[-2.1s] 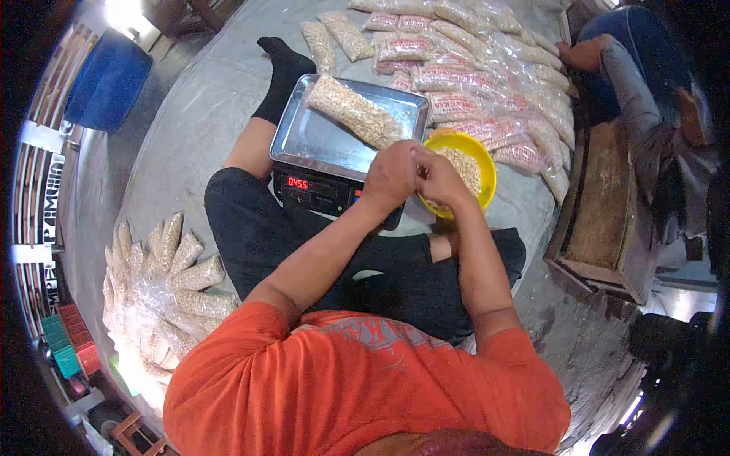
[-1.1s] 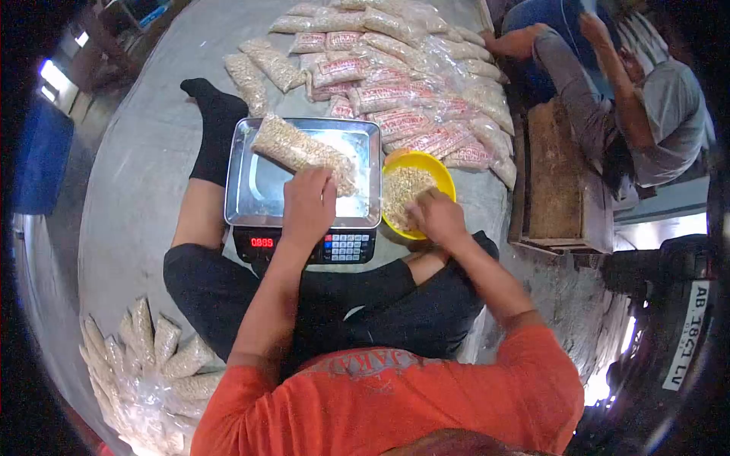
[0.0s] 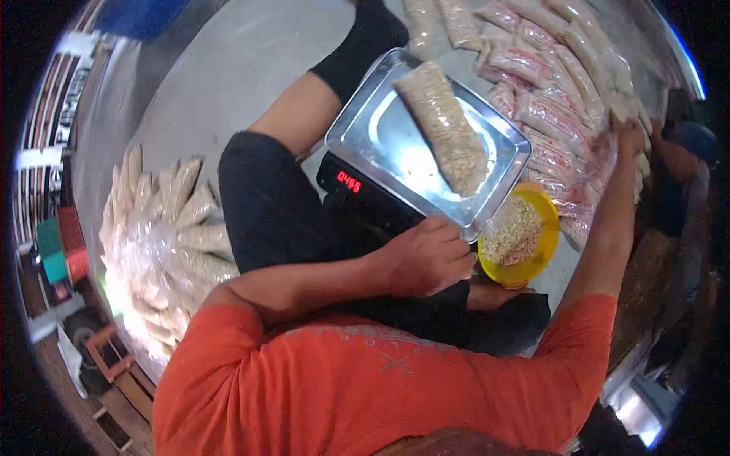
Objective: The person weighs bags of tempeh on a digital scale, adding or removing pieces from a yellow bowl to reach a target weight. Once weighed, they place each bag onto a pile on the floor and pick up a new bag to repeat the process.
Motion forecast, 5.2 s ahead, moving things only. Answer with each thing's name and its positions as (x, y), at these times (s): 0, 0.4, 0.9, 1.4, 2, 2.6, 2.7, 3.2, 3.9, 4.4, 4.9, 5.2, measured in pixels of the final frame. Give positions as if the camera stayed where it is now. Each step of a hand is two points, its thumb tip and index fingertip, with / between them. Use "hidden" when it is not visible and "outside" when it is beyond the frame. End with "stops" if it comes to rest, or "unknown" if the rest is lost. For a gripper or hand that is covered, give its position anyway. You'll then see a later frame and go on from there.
clear plastic bag of tempeh soybeans: (625, 112) (660, 241) (620, 294) (578, 291) (580, 265) stops
left hand: (454, 272)/(467, 258) (484, 215)/(509, 200) (405, 310)/(417, 297) (405, 295)/(411, 277) (425, 294)/(428, 275) (440, 298)/(436, 284) (461, 299)/(454, 285) (485, 240)/(477, 230) (452, 181)/(464, 171) (388, 104)/(394, 91) (350, 107)/(342, 97) (364, 112)/(347, 99)
right hand: (622, 117)/(629, 119) (706, 249)/(710, 241) (667, 366)/(668, 352) (635, 268)/(635, 261) (496, 237)/(509, 222) (523, 223)/(517, 217) (529, 225)/(523, 219) (494, 241)/(497, 218) (473, 210)/(477, 202) (524, 249)/(528, 248) (492, 415)/(501, 414) (368, 444)/(354, 448)

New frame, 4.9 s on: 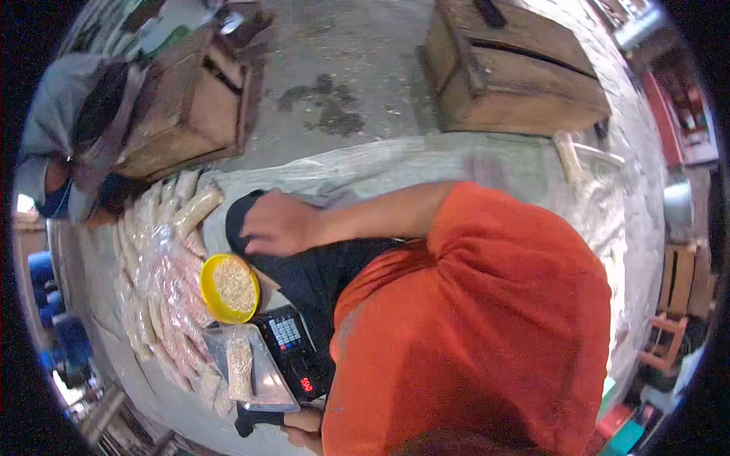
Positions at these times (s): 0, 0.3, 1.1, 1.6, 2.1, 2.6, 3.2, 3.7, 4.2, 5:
clear plastic bag of tempeh soybeans: (240, 365) (240, 365) (240, 365) (240, 365) (239, 373) (263, 423) hidden hidden hidden hidden
clear plastic bag of tempeh soybeans: (568, 157) (568, 157) (451, 189) (331, 224) (195, 223) (195, 233) (170, 369) (249, 376) stops
left hand: (280, 407)/(284, 409) (274, 403)/(281, 408) (277, 423)/(286, 430) (272, 422)/(269, 427) (235, 347)/(230, 343) outside outside (322, 416)/(324, 413) (246, 313)/(246, 315) (215, 324)/(218, 327)
right hand: (255, 249)/(251, 233) (504, 123)/(523, 127) (487, 101)/(491, 97) (320, 124)/(321, 125) (206, 192)/(202, 190) (205, 210)/(203, 202) (126, 377)/(128, 364) (204, 326)/(212, 322) (246, 301)/(233, 296) (222, 312)/(226, 314)

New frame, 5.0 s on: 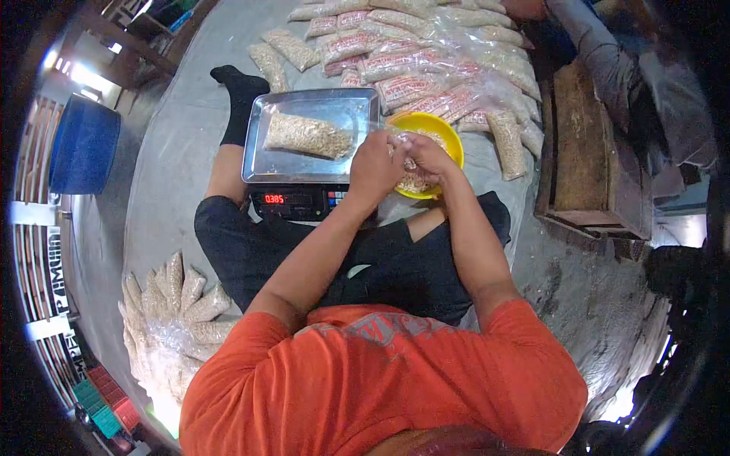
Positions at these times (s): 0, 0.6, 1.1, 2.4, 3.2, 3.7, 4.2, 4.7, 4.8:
clear plastic bag of tempeh soybeans: (309, 136) (310, 136) (308, 135) (295, 133) (307, 135) (310, 135) (307, 136) (292, 134) (291, 136)
left hand: (397, 141)/(389, 140) (396, 139)/(385, 136) (390, 139)/(387, 137) (354, 122)/(352, 118) (389, 126)/(387, 125) (397, 141)/(396, 136) (375, 133)/(373, 128) (306, 101)/(307, 100) (288, 100)/(290, 99)
right hand: (398, 141)/(391, 139) (397, 140)/(392, 140) (420, 133)/(412, 135) (401, 168)/(413, 151) (427, 146)/(421, 144) (406, 122)/(395, 124) (397, 115)/(393, 120) (403, 146)/(410, 141) (397, 152)/(408, 138)

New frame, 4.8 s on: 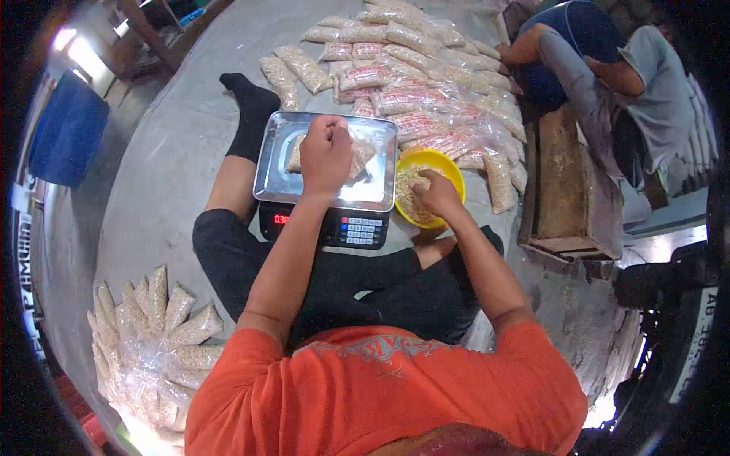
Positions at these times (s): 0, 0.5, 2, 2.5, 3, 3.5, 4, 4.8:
clear plastic bag of tempeh soybeans: (322, 157) (325, 163) (331, 165) (336, 164) (332, 163) (328, 162) (317, 155) (326, 157)
left hand: (339, 121)/(338, 121) (405, 178)/(403, 173) (420, 191)/(411, 186) (420, 172)/(419, 167) (408, 173)/(405, 168) (387, 166)/(385, 161) (353, 149)/(353, 148) (403, 279)/(398, 263)
right hand: (413, 184)/(422, 172) (405, 195)/(408, 177) (426, 179)/(424, 181) (434, 168)/(423, 169) (418, 158)/(410, 160) (399, 161)/(405, 162) (424, 159)/(423, 167) (430, 172)/(432, 164)

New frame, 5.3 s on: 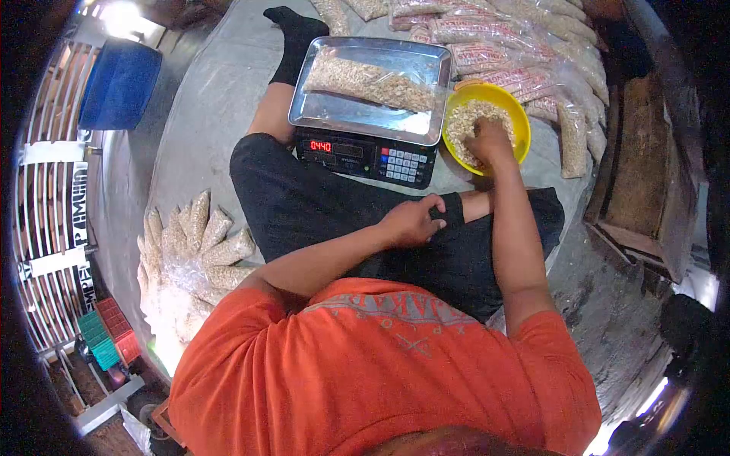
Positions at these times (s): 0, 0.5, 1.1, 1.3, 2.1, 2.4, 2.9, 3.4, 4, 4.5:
left hand: (443, 221)/(438, 207) (444, 215)/(439, 210) (447, 200)/(440, 195) (446, 146)/(433, 146) (431, 109)/(428, 115) (437, 114)/(433, 119) (465, 223)/(465, 229) stops
right hand: (470, 136)/(477, 126) (476, 126)/(475, 121) (490, 111)/(479, 108) (486, 101)/(472, 100) (443, 76)/(433, 83) (460, 83)/(453, 90) (469, 112)/(476, 101) (478, 107)/(488, 113) (490, 120)/(494, 113) (484, 120)/(481, 114)

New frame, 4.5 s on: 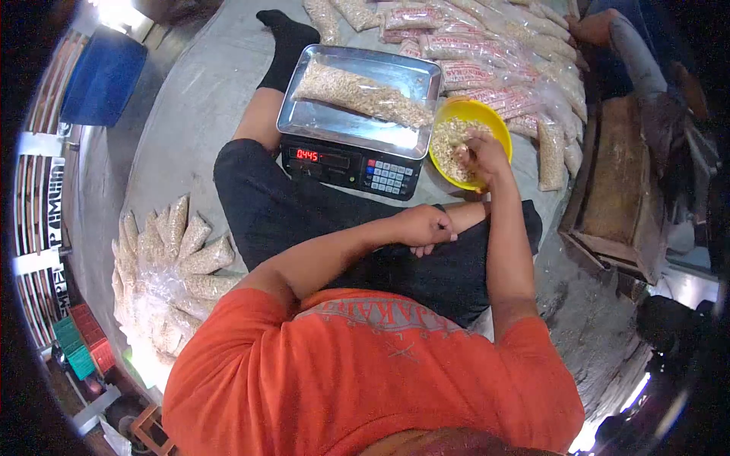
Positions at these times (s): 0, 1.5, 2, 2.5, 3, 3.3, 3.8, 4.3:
clear plastic bag of tempeh soybeans: (363, 95) (363, 95) (363, 95) (363, 95) (363, 95) (363, 95) (351, 82) (234, 88)
left hand: (454, 234)/(447, 238) (452, 230)/(445, 237) (454, 230)/(445, 236) (456, 220)/(453, 224) (457, 191)/(455, 183) (455, 172)/(458, 157) (401, 84)/(396, 79) (68, 105)/(73, 115)
right hand: (468, 135)/(466, 130) (473, 120)/(476, 126) (467, 124)/(474, 121) (472, 121)/(475, 118) (461, 119)/(469, 112) (452, 133)/(463, 120) (452, 127)/(462, 119) (468, 122)/(471, 120)

